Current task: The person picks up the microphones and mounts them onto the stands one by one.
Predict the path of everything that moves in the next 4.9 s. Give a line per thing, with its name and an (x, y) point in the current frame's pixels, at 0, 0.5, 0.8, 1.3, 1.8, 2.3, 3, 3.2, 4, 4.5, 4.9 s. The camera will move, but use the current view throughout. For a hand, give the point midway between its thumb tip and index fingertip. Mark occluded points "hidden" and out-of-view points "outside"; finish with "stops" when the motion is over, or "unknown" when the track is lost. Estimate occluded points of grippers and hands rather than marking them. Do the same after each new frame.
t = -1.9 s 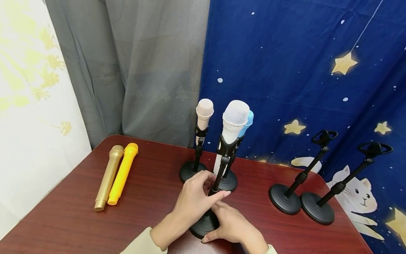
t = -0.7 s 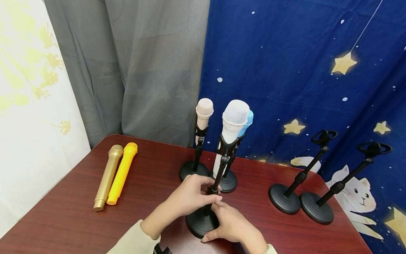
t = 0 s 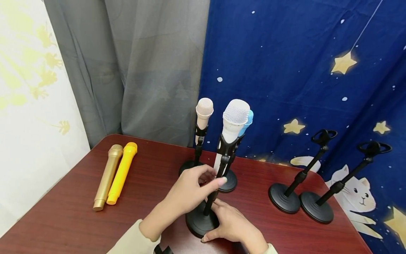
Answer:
white microphone: (230, 135) (230, 135) (230, 135) (227, 142) (223, 153) (221, 161) stops
left hand: (219, 179) (224, 161) (230, 161) (227, 168) (223, 178) (219, 185) (218, 191) (217, 191) (216, 195) (221, 195) (216, 191)

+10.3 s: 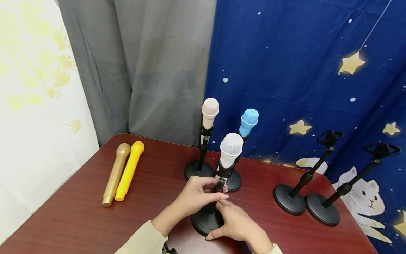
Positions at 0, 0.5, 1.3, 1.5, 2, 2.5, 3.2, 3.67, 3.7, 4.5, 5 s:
black microphone stand: (219, 190) (218, 193) (218, 193) (217, 193) (218, 193) (218, 193) (217, 195) (216, 195) (216, 195) (216, 196) (224, 200)
white microphone: (226, 162) (226, 162) (226, 162) (226, 162) (226, 162) (226, 162) (226, 161) (226, 161) (226, 161) (226, 162) (235, 166)
left hand: (223, 193) (222, 195) (219, 196) (218, 196) (218, 196) (217, 197) (215, 199) (203, 216) (202, 217) (203, 223) (212, 225)

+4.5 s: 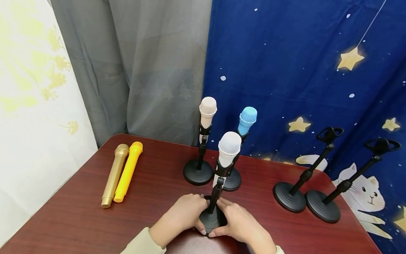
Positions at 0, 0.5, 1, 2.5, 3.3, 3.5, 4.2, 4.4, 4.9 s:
black microphone stand: (216, 195) (224, 199) (241, 199) (263, 175) (264, 164) stops
white microphone: (225, 161) (234, 165) (254, 165) (276, 144) (275, 135) stops
left hand: (202, 223) (211, 224) (227, 224) (249, 200) (252, 187) (250, 189) (167, 165) (149, 166) (133, 170)
right hand: (208, 217) (214, 222) (230, 227) (253, 199) (255, 186) (256, 184) (316, 165) (323, 161) (329, 159)

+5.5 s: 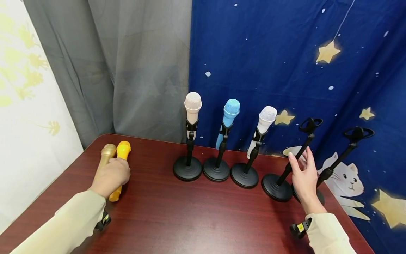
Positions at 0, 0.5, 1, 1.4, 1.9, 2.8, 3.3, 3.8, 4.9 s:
yellow microphone: (119, 171) (126, 170) (126, 171) (125, 170) (131, 164) (168, 149) (186, 143) (201, 130) (211, 126)
black microphone stand: (290, 167) (291, 166) (291, 166) (290, 170) (287, 178) (263, 189) (247, 190) (227, 190) (202, 189)
left hand: (119, 171) (124, 173) (122, 173) (121, 175) (130, 166) (171, 153) (189, 145) (205, 129) (219, 136)
right hand: (297, 149) (286, 155) (285, 160) (284, 164) (279, 172) (253, 186) (236, 188) (214, 189) (191, 184)

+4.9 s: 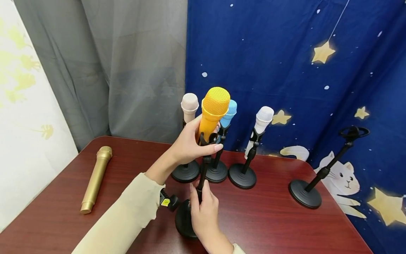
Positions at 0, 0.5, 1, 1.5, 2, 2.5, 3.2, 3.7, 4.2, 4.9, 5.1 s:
yellow microphone: (208, 127) (209, 134) (208, 134) (209, 135) (210, 135) (210, 135) (210, 135) (210, 135) (208, 150) (205, 160) (205, 160)
left hand: (216, 137) (217, 141) (213, 143) (211, 133) (189, 172) (202, 193) stops
right hand: (188, 186) (188, 186) (187, 186) (184, 191) (185, 219) (187, 226) stops

